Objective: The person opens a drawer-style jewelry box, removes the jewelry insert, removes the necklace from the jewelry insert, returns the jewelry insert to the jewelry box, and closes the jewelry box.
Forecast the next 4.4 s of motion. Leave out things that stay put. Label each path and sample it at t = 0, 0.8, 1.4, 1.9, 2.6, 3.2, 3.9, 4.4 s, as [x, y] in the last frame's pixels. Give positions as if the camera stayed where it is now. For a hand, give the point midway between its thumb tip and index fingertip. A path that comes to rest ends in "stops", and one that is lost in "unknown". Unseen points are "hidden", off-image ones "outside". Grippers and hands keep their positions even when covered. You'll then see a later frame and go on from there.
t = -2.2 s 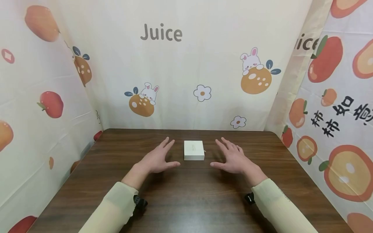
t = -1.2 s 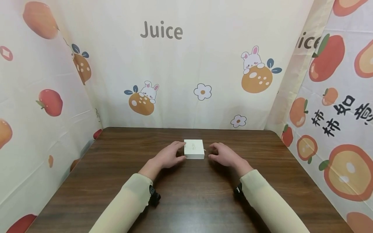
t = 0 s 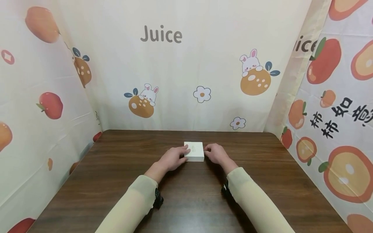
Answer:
right hand: [205, 154] [205, 154] [207, 154] [208, 154] [209, 154] [210, 154] stops

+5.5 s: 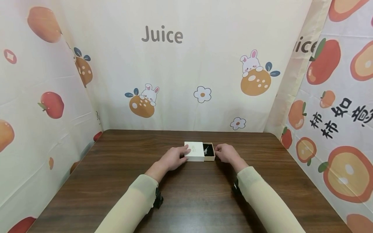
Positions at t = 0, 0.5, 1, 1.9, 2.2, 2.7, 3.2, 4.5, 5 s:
right hand: [216, 154] [218, 154] [219, 154] [220, 154] [220, 154] [221, 154] [219, 147] [215, 152] [216, 151]

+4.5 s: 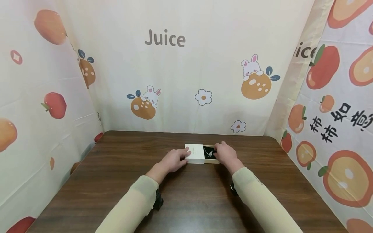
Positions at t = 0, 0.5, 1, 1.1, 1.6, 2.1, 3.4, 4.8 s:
black square jewelry insert: [210, 153] [210, 152] [210, 151] [210, 151] [211, 151] [212, 150] [209, 134] [198, 134]
silver pendant necklace: [210, 153] [210, 153] [210, 153] [210, 153] [209, 152] [212, 150] [209, 135] [198, 135]
right hand: [216, 154] [216, 153] [215, 150] [215, 148] [216, 153] [219, 150] [217, 135] [207, 135]

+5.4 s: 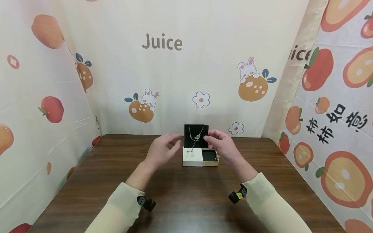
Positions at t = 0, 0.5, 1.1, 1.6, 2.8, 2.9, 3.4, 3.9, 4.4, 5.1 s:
silver pendant necklace: [196, 137] [197, 137] [199, 137] [201, 138] [197, 129] [196, 128] [193, 117] [186, 108] [177, 100] [170, 96]
left hand: [181, 140] [191, 138] [199, 140] [200, 141] [198, 128] [197, 125] [191, 116] [184, 107] [174, 98] [168, 93]

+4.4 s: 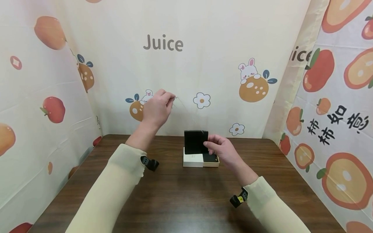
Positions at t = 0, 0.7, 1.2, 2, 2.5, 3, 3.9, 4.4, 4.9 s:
silver pendant necklace: [177, 100] [171, 96] [174, 105] [175, 118] [169, 126] [162, 133] [155, 156] [155, 160] [152, 161]
left hand: [174, 98] [168, 94] [171, 103] [173, 118] [166, 126] [159, 133] [152, 151] [151, 160] [150, 161]

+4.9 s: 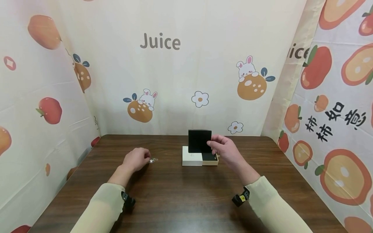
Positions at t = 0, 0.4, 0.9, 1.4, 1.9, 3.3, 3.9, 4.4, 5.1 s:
black square jewelry insert: [199, 141] [200, 141] [200, 142] [200, 142] [200, 141] [209, 140] [212, 146] [211, 151] [210, 152]
left hand: [149, 161] [155, 160] [178, 158] [188, 159] stops
right hand: [208, 142] [208, 142] [208, 143] [209, 143] [209, 142] [216, 140] [220, 145] [220, 152] [216, 151]

